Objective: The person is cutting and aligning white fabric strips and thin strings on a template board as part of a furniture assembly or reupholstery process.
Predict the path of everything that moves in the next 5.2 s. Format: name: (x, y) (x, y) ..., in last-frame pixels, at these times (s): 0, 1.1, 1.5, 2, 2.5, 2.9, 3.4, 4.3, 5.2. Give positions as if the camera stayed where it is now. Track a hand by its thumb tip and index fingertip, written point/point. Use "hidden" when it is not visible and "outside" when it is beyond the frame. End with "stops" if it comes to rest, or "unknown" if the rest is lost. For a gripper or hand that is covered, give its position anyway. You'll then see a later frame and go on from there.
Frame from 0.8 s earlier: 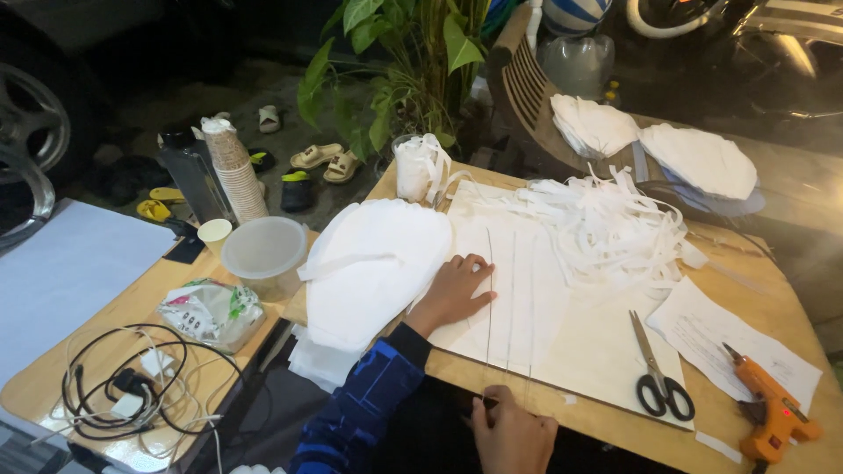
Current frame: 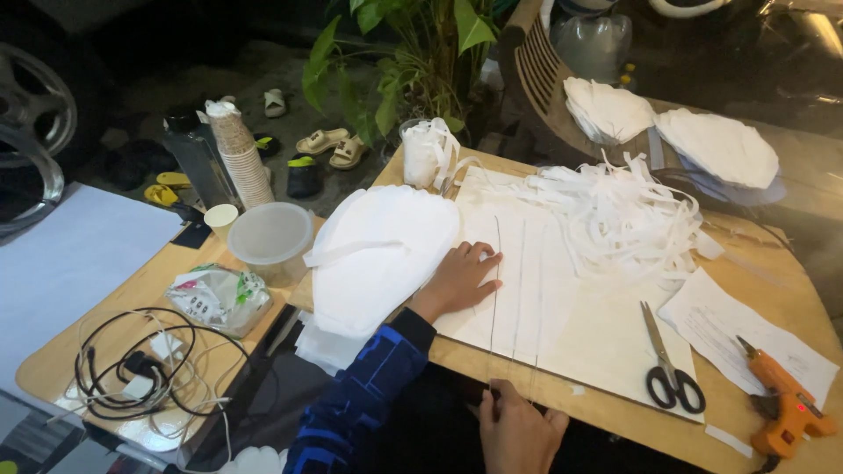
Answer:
right hand: (486, 394)/(491, 390) (548, 425)/(547, 428) (569, 423)/(569, 428) (543, 412)/(548, 408) (476, 405)/(487, 392) (485, 412)/(490, 396) (492, 412)/(492, 406) (491, 411)/(492, 405) (524, 270)/(522, 260)

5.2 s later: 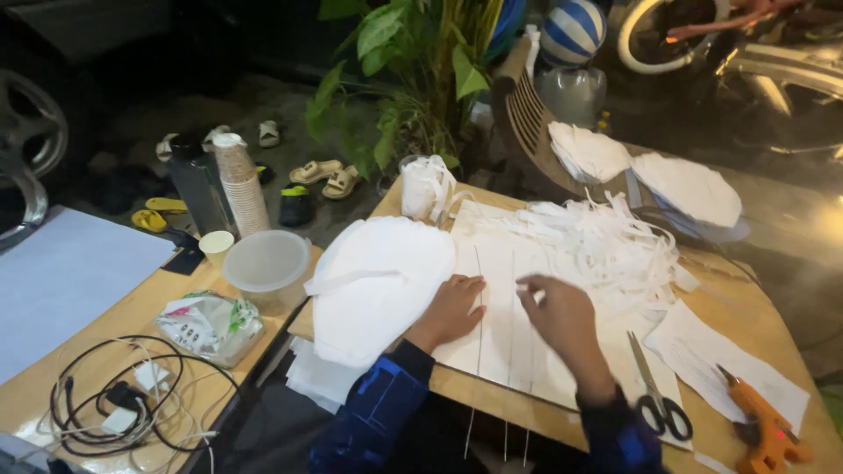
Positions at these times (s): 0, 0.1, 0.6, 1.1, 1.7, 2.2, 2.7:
thin metal wire: (479, 350) (479, 350) (487, 326) (529, 312) (555, 374) (547, 374) (545, 374)
left hand: (484, 308)/(485, 287) (484, 310)/(486, 289) (489, 303)/(488, 277) (524, 322)/(530, 316) (554, 402)/(558, 395) (547, 406)/(551, 403) (542, 406)/(548, 401)
right hand: (522, 297)/(519, 288) (504, 268)/(502, 263) (482, 239)/(482, 245) (554, 238)/(550, 236) (580, 301)/(578, 303) (568, 304)/(569, 308) (563, 301)/(566, 307)

